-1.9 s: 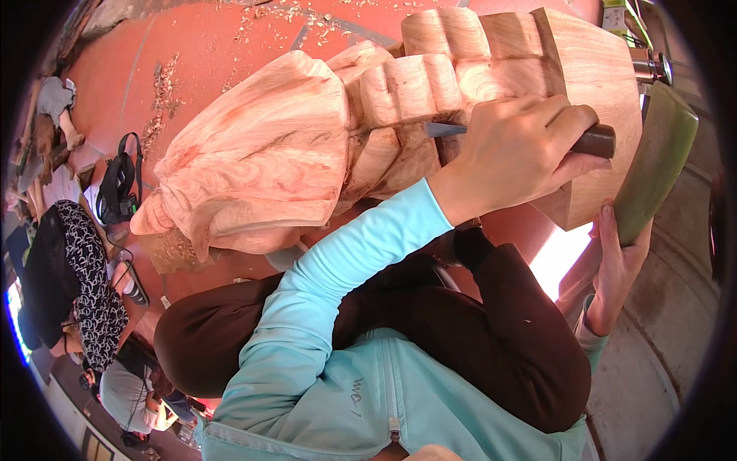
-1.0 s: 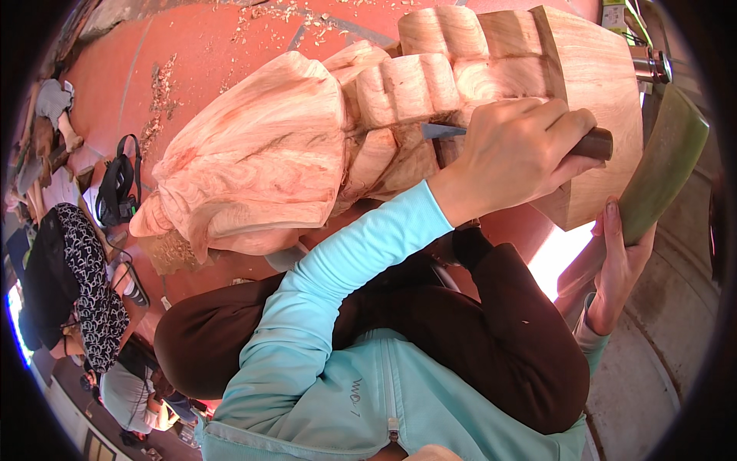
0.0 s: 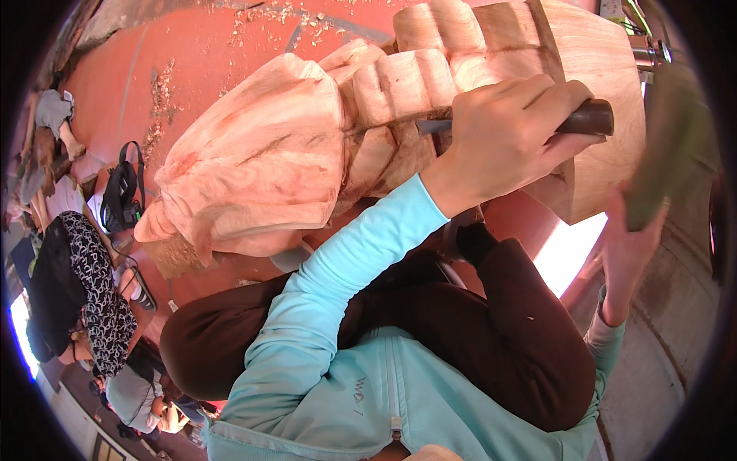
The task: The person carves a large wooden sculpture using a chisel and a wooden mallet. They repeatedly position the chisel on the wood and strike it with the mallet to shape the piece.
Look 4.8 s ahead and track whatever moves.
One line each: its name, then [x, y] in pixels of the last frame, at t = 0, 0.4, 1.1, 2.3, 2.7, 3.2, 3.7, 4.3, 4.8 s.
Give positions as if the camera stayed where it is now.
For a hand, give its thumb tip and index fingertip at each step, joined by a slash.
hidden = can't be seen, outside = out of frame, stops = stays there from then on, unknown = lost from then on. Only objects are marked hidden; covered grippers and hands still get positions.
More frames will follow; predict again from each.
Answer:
steel chisel with dark wooden handle: [515, 121] [507, 121] [503, 118] [496, 112] [493, 113] [488, 119] [520, 143] [507, 129] [497, 140]
long green bar mallet: [659, 161] [624, 150] [616, 149] [653, 208] [642, 213] [592, 150] [611, 165] [642, 173] [643, 213]
left hand: [582, 143]/[578, 96] [569, 137]/[567, 92] [562, 130]/[563, 88] [555, 122]/[554, 80] [547, 121]/[547, 79] [543, 125]/[545, 83] [575, 164]/[591, 121] [567, 143]/[568, 100] [553, 144]/[557, 105]
right hand: [618, 186]/[637, 175] [612, 175]/[646, 145] [611, 168]/[633, 149] [631, 184]/[643, 170] [623, 185]/[643, 159] [590, 183]/[623, 139] [597, 190]/[622, 166] [607, 188]/[627, 168] [619, 194]/[634, 183]

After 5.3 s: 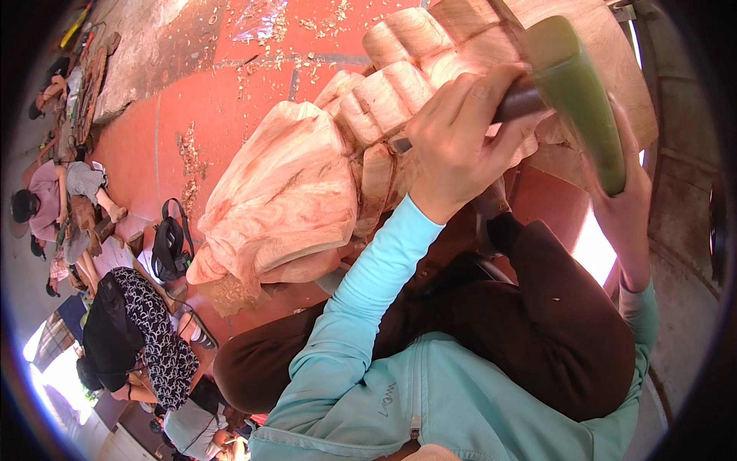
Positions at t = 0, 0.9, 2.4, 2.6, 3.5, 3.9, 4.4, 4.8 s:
steel chisel with dark wooden handle: [470, 120] [466, 115] [476, 159] [475, 119] [339, 187] [296, 199] stops
long green bar mallet: [587, 115] [645, 138] [597, 106] [645, 121] [569, 88] [507, 126] [481, 124] [534, 141]
left hand: [526, 110]/[508, 64] [524, 101]/[508, 62] [539, 147]/[549, 116] [537, 109]/[531, 70] [301, 145]/[344, 174] [312, 134]/[305, 135] [324, 127]/[317, 124] [353, 149]/[359, 174]
right hand: [601, 153]/[611, 126] [609, 147]/[621, 118] [592, 137]/[608, 90] [609, 133]/[628, 103] [582, 139]/[596, 71] [576, 163]/[611, 58] [561, 114]/[485, 53] [564, 132]/[531, 58]

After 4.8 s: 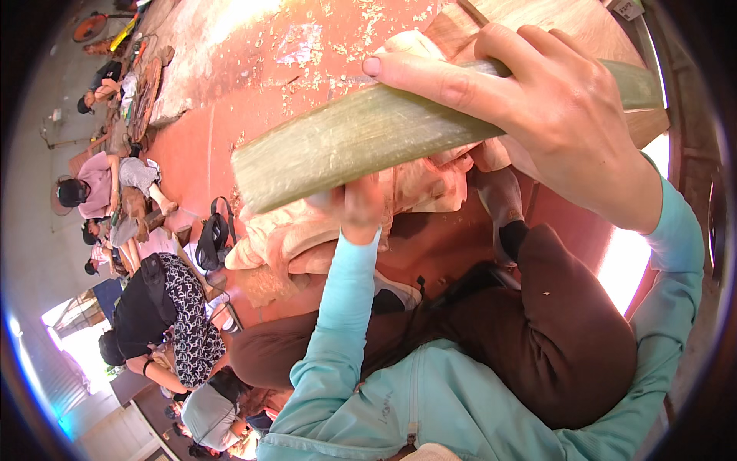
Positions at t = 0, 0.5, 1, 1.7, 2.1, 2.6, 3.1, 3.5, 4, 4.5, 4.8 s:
steel chisel with dark wooden handle: [304, 179] [305, 177] [380, 210] [412, 206] [405, 209] [403, 230] [416, 206] [415, 206] [420, 219] [425, 204] [424, 203]
long green bar mallet: [443, 118] [369, 81] [442, 96] [560, 268] [537, 215] [560, 235] [571, 260] [562, 242] [563, 230] [571, 234] [576, 235]
left hand: [341, 145]/[348, 165] [324, 137]/[328, 156] [417, 196]/[400, 209] [457, 235]/[425, 243] [445, 233]/[410, 242] [461, 248]/[431, 260] [462, 238]/[429, 245] [460, 230]/[429, 241] [461, 245]/[436, 255] [471, 228]/[439, 236] [470, 226]/[439, 234]
right hand: [498, 111]/[398, 56] [436, 85]/outside [513, 118]/[462, 47] [546, 230]/[526, 264] [516, 220]/[493, 248] [551, 206]/[530, 231] [555, 212]/[529, 276] [535, 226]/[514, 262] [552, 208]/[526, 246] [551, 208]/[528, 255] [541, 227]/[533, 242]

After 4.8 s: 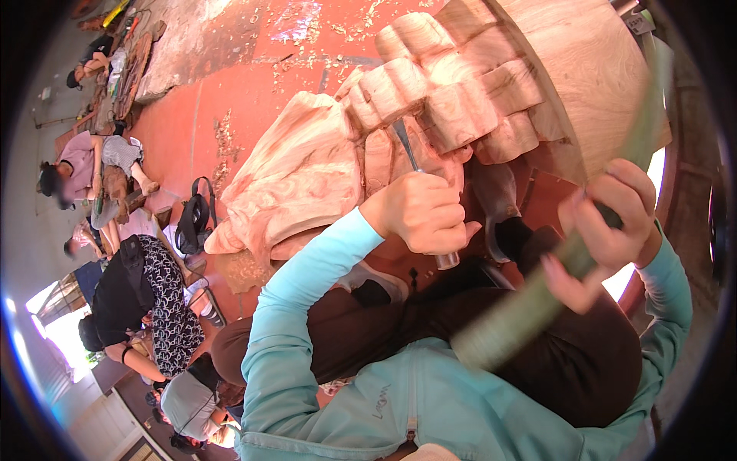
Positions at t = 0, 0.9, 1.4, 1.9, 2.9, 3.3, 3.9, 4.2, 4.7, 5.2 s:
steel chisel with dark wooden handle: [425, 192] [492, 149] [485, 116] [483, 116] [479, 103] [473, 102] [293, 154] [311, 161] hidden hidden
long green bar mallet: [587, 236] [609, 169] [610, 170] [617, 171] [622, 181] [619, 169] [603, 157] [638, 128] [313, 197] [303, 229]
left hand: [472, 220]/[439, 226] [548, 184]/[558, 160] [554, 140]/[540, 112] [543, 129]/[538, 115] [533, 105]/[535, 74] [536, 97]/[528, 66] [232, 132]/[261, 146] [258, 140]/[281, 158] [291, 129]/[303, 140] [331, 123]/[334, 125]
right hand: [550, 226]/[546, 240] [572, 194]/[589, 164] [578, 182]/[590, 173] [582, 183]/[595, 172] [589, 184]/[613, 152] [589, 178]/[605, 153] [580, 173]/[592, 152] [621, 179]/[639, 110] [451, 217]/[281, 163] [398, 205]/[239, 195]

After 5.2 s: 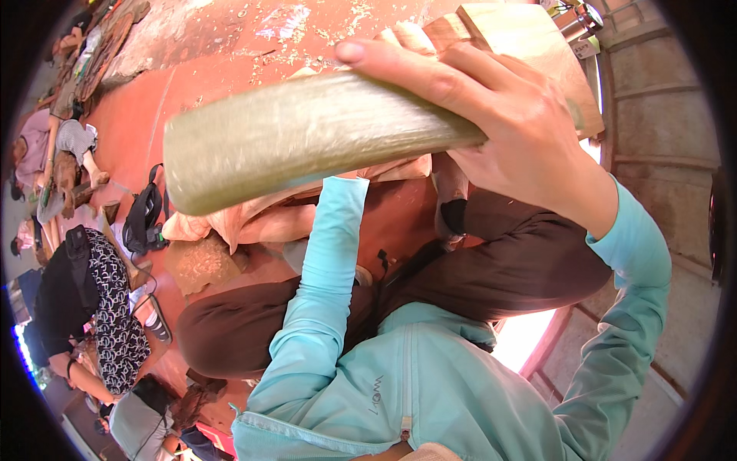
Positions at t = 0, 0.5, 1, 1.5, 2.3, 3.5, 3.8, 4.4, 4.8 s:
long green bar mallet: [380, 115] [426, 83] [406, 76] [420, 76] [406, 84] [426, 74] [439, 73] [464, 86] [453, 87]
left hand: [352, 83]/[351, 87] [342, 85]/[339, 81] [328, 83]/[322, 72] [307, 83]/[305, 81] [320, 90]/[306, 70] [308, 83]/[303, 70] [321, 84]/[316, 73] [348, 92]/[347, 90] [327, 81]/[336, 89]
right hand: [443, 114]/[365, 60] [364, 99]/[306, 77] [385, 62]/[308, 58] [429, 57]/[354, 29] [404, 106]/[355, 35] [394, 63]/[328, 52] [404, 66]/[339, 50] [457, 75]/[369, 62] [472, 64]/[399, 41]

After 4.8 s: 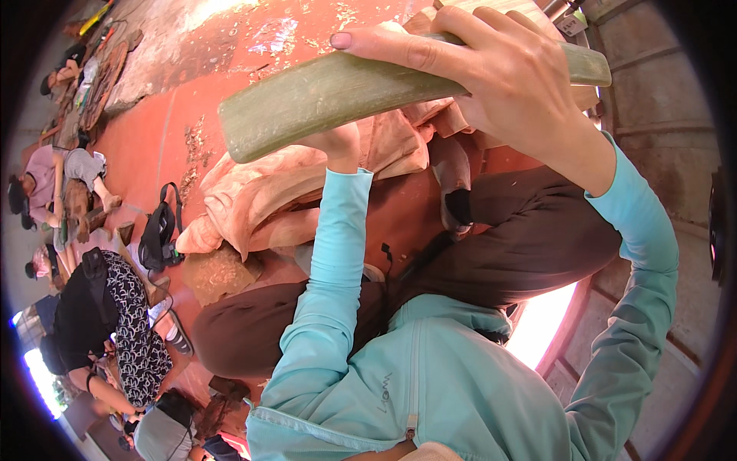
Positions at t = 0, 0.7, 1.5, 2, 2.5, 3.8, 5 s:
steel chisel with dark wooden handle: hidden hidden hidden [329, 104] hidden [350, 99] [326, 119]
long green bar mallet: [415, 71] [411, 74] [436, 45] [420, 41] [409, 52] [459, 39] [454, 47]
left hand: [312, 86]/[321, 92] [322, 83]/[331, 89] [309, 73]/[320, 81] [312, 70]/[323, 82] [298, 69]/[311, 76] [351, 60]/[361, 85] [320, 76]/[332, 90]
right hand: [434, 48]/[352, 38] [392, 52]/[322, 59] [404, 38]/[326, 31] [444, 52]/outside [424, 59]/[366, 2] [473, 38]/outside [434, 29]/[353, 23]

